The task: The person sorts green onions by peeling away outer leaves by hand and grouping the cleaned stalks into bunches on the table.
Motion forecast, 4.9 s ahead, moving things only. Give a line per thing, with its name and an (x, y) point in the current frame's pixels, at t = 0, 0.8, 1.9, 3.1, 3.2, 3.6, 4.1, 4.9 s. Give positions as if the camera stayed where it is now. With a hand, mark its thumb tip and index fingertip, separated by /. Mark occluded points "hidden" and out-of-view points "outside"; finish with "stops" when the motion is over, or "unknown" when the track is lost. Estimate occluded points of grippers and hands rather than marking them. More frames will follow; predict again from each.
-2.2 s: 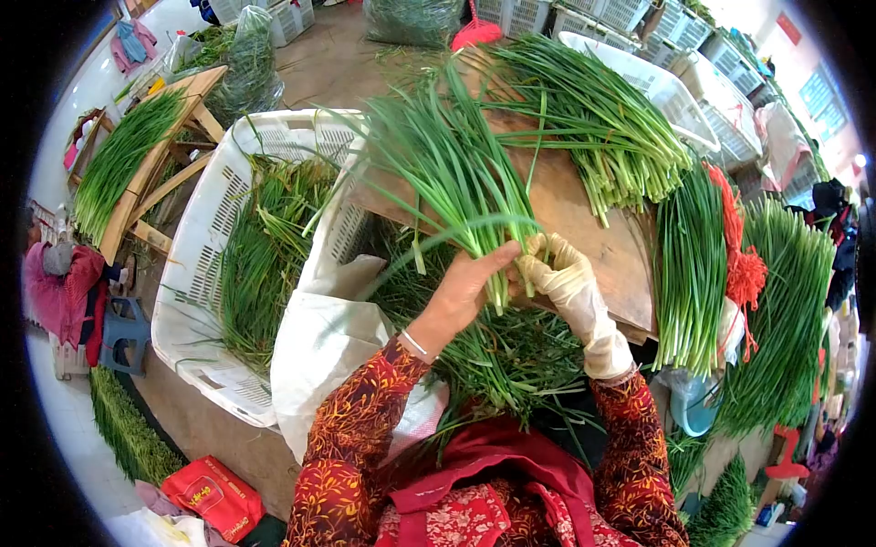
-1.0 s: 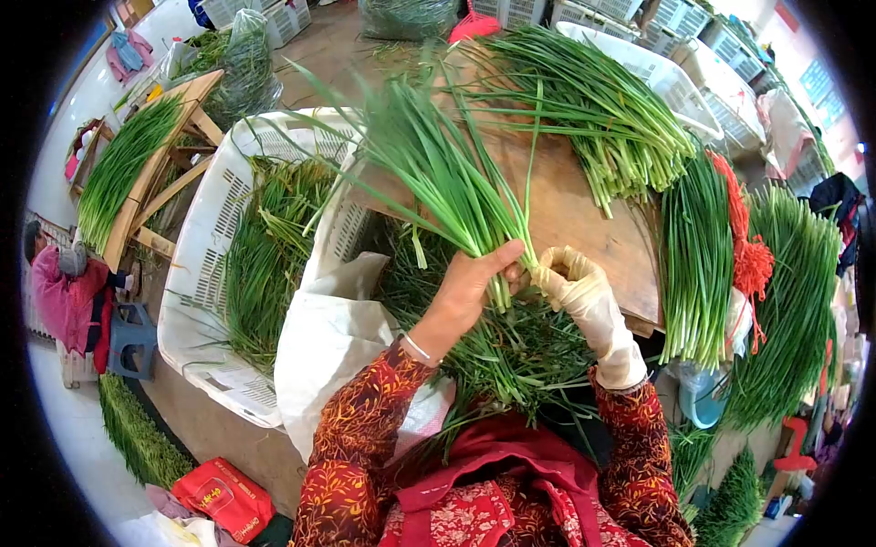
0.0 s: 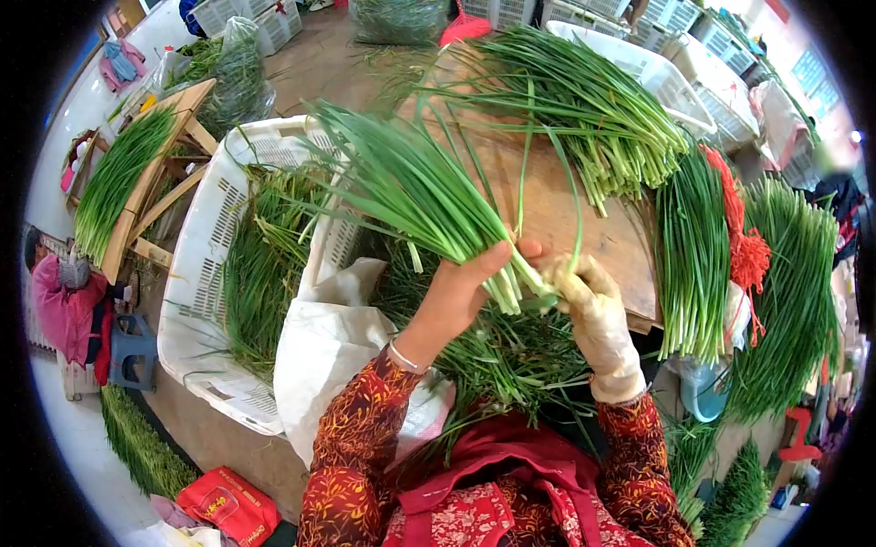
large bunch of green onions: (427, 202) (333, 174) (422, 181) (411, 200) (395, 198) (373, 181) (413, 179) (415, 193)
left hand: (496, 243)/(517, 235) (407, 193)/(408, 179) (497, 238)/(500, 231) (478, 233)/(494, 226) (456, 224)/(474, 224) (418, 210)/(427, 209) (485, 238)/(482, 230) (479, 241)/(486, 234)
right hand: (578, 286)/(564, 282) (476, 341)/(466, 325) (520, 257)/(528, 248) (518, 267)/(520, 257) (515, 312)/(508, 308) (486, 261)/(510, 257) (500, 266)/(509, 263) (510, 316)/(509, 307)

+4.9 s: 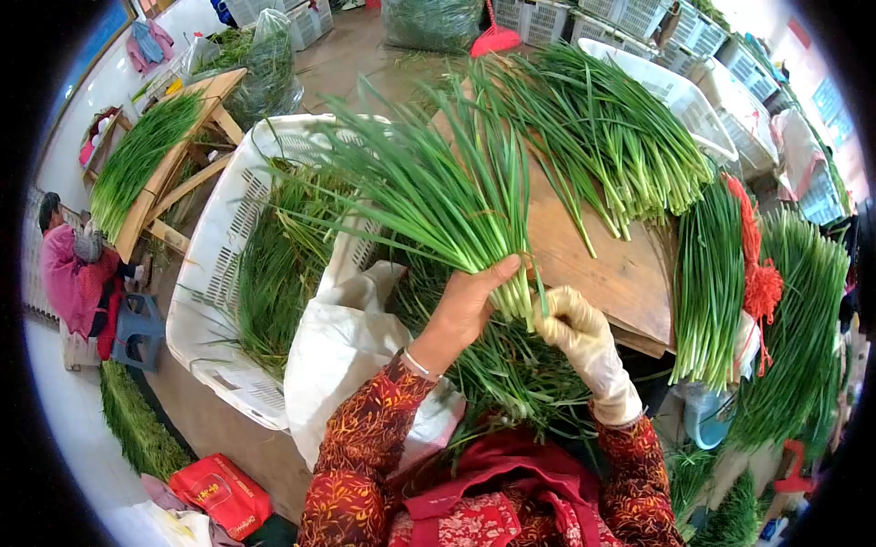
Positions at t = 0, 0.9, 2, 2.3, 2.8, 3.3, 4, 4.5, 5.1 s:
large bunch of green onions: (449, 202) (438, 193) (365, 199) (401, 208) (320, 201) (402, 202) (454, 206) (376, 196) (387, 202)
left hand: (509, 255)/(515, 249) (505, 262)/(510, 246) (406, 206)/(427, 183) (455, 222)/(465, 218) (395, 197)/(399, 183) (463, 224)/(469, 218) (517, 263)/(522, 257) (442, 219)/(453, 202) (467, 231)/(472, 224)
right hand: (534, 332)/(534, 323) (593, 144)/(579, 156) (542, 270)/(542, 270) (587, 234)/(575, 240) (510, 396)/(512, 382) (555, 276)/(568, 275) (534, 288)/(526, 297) (556, 240)/(570, 243) (548, 230)/(557, 226)

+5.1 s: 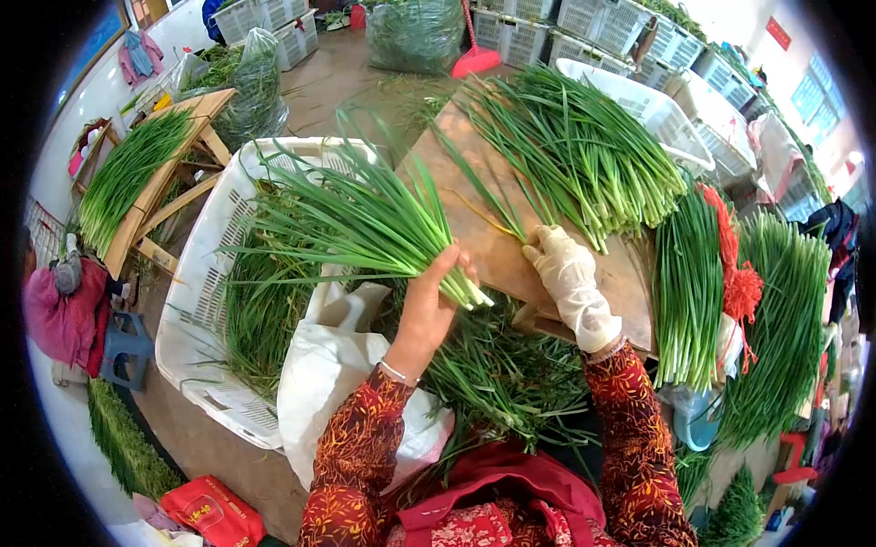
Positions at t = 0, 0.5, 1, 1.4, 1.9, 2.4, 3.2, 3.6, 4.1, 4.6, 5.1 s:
large bunch of green onions: (376, 226) (423, 230) (358, 222) (418, 241) (418, 243) (458, 259) (497, 281) (492, 276) (484, 274) (500, 281) (524, 345)
left hand: (452, 251)/(457, 245) (489, 272)/(489, 260) (457, 247)/(454, 238) (505, 279)/(504, 265) (508, 293)/(501, 275) (562, 318)/(557, 302) (563, 344)/(574, 316) (553, 325)/(577, 318) (526, 317)/(569, 317) (566, 352)/(576, 335) (644, 420)/(643, 391)
right hand: (529, 249)/(537, 244) (507, 273)/(512, 267) (571, 265)/(581, 254) (531, 298)/(524, 300) (536, 298)/(534, 295) (588, 360)/(599, 333) (588, 369)/(573, 377) (576, 370)/(587, 345) (592, 473)/(587, 466) (605, 338)/(589, 310) (601, 443)/(626, 397)

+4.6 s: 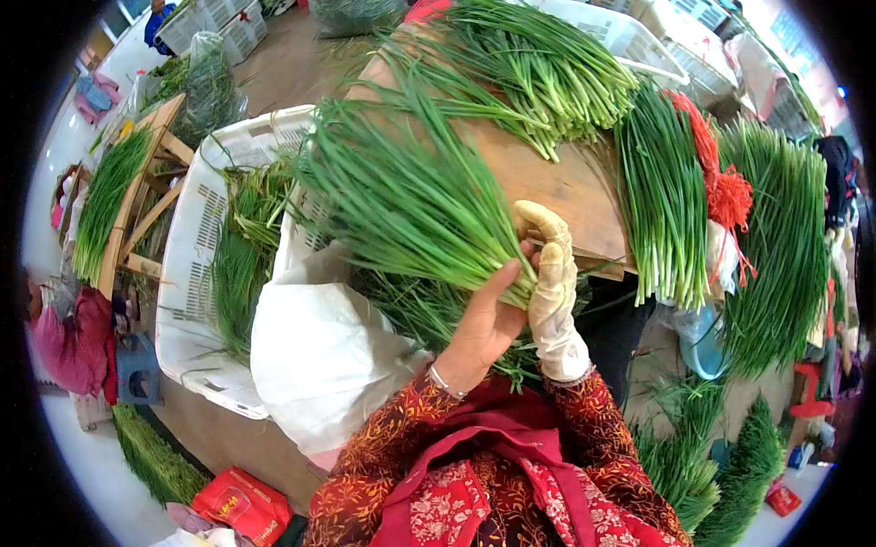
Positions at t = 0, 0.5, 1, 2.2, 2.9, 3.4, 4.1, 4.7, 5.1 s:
large bunch of green onions: (431, 205) (446, 262) (639, 192) (681, 204) (660, 186) stops
small bunch of green onions: hidden hidden hidden hidden hidden hidden hidden (453, 118) (421, 143)
left hand: (506, 266)/(520, 247) (607, 337)/(603, 302) (725, 321)/(727, 245) (700, 144)/(689, 99) (686, 200)/(698, 196) (672, 234)/(655, 193) (584, 258)/(587, 235) (468, 183)/(479, 170) (447, 171)/(466, 158)
right hand: (540, 242)/(522, 215) (566, 369)/(585, 311) (666, 340)/(682, 304) (683, 280)/(685, 293) (714, 325)/(710, 329) (704, 286)/(708, 271) (624, 309)/(621, 292) (517, 148)/(528, 144) (467, 191)/(463, 206)

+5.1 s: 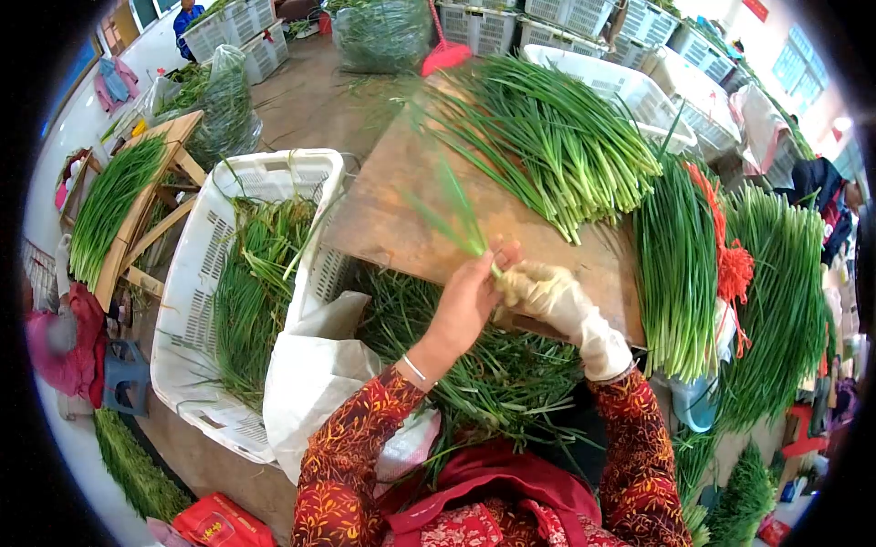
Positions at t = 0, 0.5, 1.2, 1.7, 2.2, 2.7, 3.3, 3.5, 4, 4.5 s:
small bunch of green onions: (458, 222) (436, 211) (317, 200) (404, 213) (408, 218) (417, 228) (457, 238) (459, 239) (434, 223) (371, 240)
left hand: (484, 255)/(500, 240) (460, 239)/(485, 226) (360, 203)/(375, 192) (435, 242)/(448, 235) (442, 250)/(455, 244) (452, 255)/(462, 251) (483, 280)/(493, 282) (479, 278)/(490, 278) (425, 246)/(442, 244) (435, 251)/(446, 249)
right hand: (502, 279)/(493, 289) (476, 257)/(473, 255) (497, 307)/(493, 288) (546, 215)/(557, 208) (545, 206)/(559, 210) (502, 275)/(502, 282) (503, 261)/(502, 261) (507, 265)/(508, 265) (564, 329)/(561, 329) (510, 255)/(525, 251)

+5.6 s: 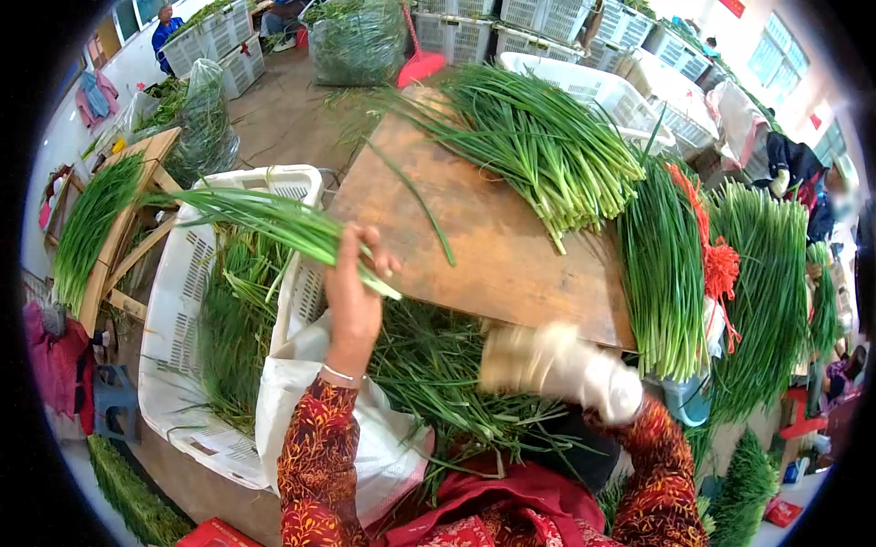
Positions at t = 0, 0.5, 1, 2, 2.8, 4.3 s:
small bunch of green onions: (287, 226) (408, 234) (427, 252) (393, 232) (390, 257) (333, 234)
left hand: (346, 232)/(363, 231) (460, 266)/(467, 266) (479, 293)/(480, 291) (458, 263)/(472, 256) (470, 291)/(476, 277) (393, 248)/(409, 255)
right hand: (491, 384)/(488, 352) (511, 267)/(518, 260) (495, 276)/(501, 266) (548, 219)/(559, 221) (478, 303)/(483, 296) (454, 354)/(446, 341)

